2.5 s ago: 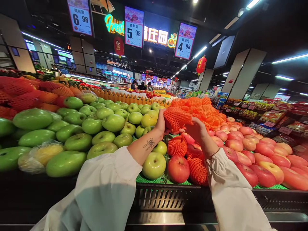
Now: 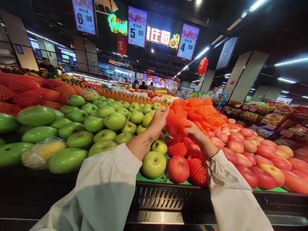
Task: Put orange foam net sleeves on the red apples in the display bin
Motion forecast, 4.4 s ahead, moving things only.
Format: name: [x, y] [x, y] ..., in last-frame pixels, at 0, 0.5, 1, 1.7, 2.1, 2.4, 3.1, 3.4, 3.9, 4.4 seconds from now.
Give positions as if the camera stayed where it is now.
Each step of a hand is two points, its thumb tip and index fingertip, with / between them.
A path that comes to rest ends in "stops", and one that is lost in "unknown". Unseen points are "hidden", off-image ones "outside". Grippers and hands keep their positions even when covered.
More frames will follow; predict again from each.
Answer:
red apple in orange foam net: [177, 124] [186, 118] [187, 118] [181, 123] [179, 115] [178, 114] [183, 119] [183, 121] [186, 117] [183, 117]
right hand: [181, 131]/[176, 121] [192, 115]/[186, 113] [193, 115]/[189, 114] [185, 117]/[180, 117] [189, 115]/[189, 112] [188, 116]/[191, 110] [179, 127]/[187, 112] [179, 126]/[186, 116] [181, 122]/[192, 114] [185, 120]/[191, 113]

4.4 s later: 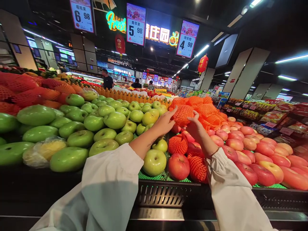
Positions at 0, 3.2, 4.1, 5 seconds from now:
red apple in orange foam net: [183, 116] [181, 130] [178, 134] [178, 134]
red apple: [179, 166] [179, 166] [186, 121] [163, 112]
left hand: [174, 121]/[179, 107] [188, 147]/[186, 142] [186, 130]/[182, 115] [160, 101]/[163, 106]
right hand: [185, 118]/[191, 112] [185, 131]/[193, 129] [189, 134]/[192, 129] [195, 127]/[198, 126]

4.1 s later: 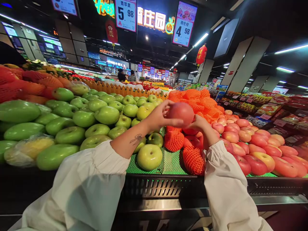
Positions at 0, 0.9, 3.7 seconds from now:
red apple: [181, 114] [158, 105] [170, 108]
left hand: [181, 124]/[177, 109] [154, 93]/[158, 99] [170, 98]/[168, 99]
right hand: [186, 128]/[188, 122] [191, 120]/[195, 120] [176, 131]/[177, 126]

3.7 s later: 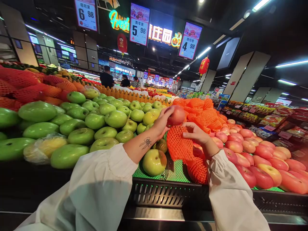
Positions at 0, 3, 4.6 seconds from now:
red apple: [176, 116] [182, 121] [178, 126]
orange foam net sleeve: [180, 143] [184, 124] [179, 126]
left hand: [177, 107]/[174, 106] [179, 109]/[186, 116] [173, 111]/[179, 117]
right hand: [182, 138]/[182, 133] [190, 117]/[188, 111] [180, 122]/[180, 121]

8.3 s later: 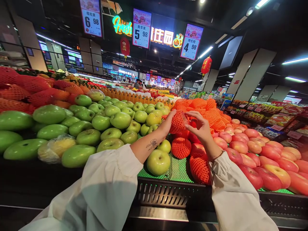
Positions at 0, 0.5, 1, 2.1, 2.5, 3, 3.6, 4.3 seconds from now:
red apple: [179, 122] [184, 124] hidden [182, 167] stops
orange foam net sleeve: [179, 123] [184, 125] hidden [181, 169] stops
orange foam net sleeve: hidden hidden hidden hidden hidden [206, 119] [207, 116] [178, 116]
left hand: [177, 109]/[181, 113] [185, 114]/[188, 118] [178, 124]/[180, 126] [180, 125]/[182, 127] [180, 124]/[182, 127] [178, 124]/[180, 127] [178, 125]/[180, 127] [175, 113]/[172, 115]
right hand: [184, 125]/[184, 115] [178, 134]/[186, 110] unknown

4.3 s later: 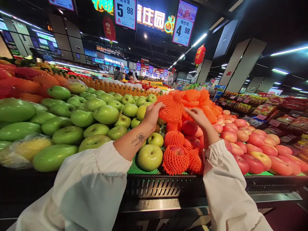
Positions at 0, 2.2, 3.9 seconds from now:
orange foam net sleeve: [170, 108] [178, 113] [179, 115]
red apple: [190, 128] [184, 115] [181, 116]
right hand: [183, 111]/[186, 114] [183, 110]/[180, 109] [184, 109]/[182, 102]

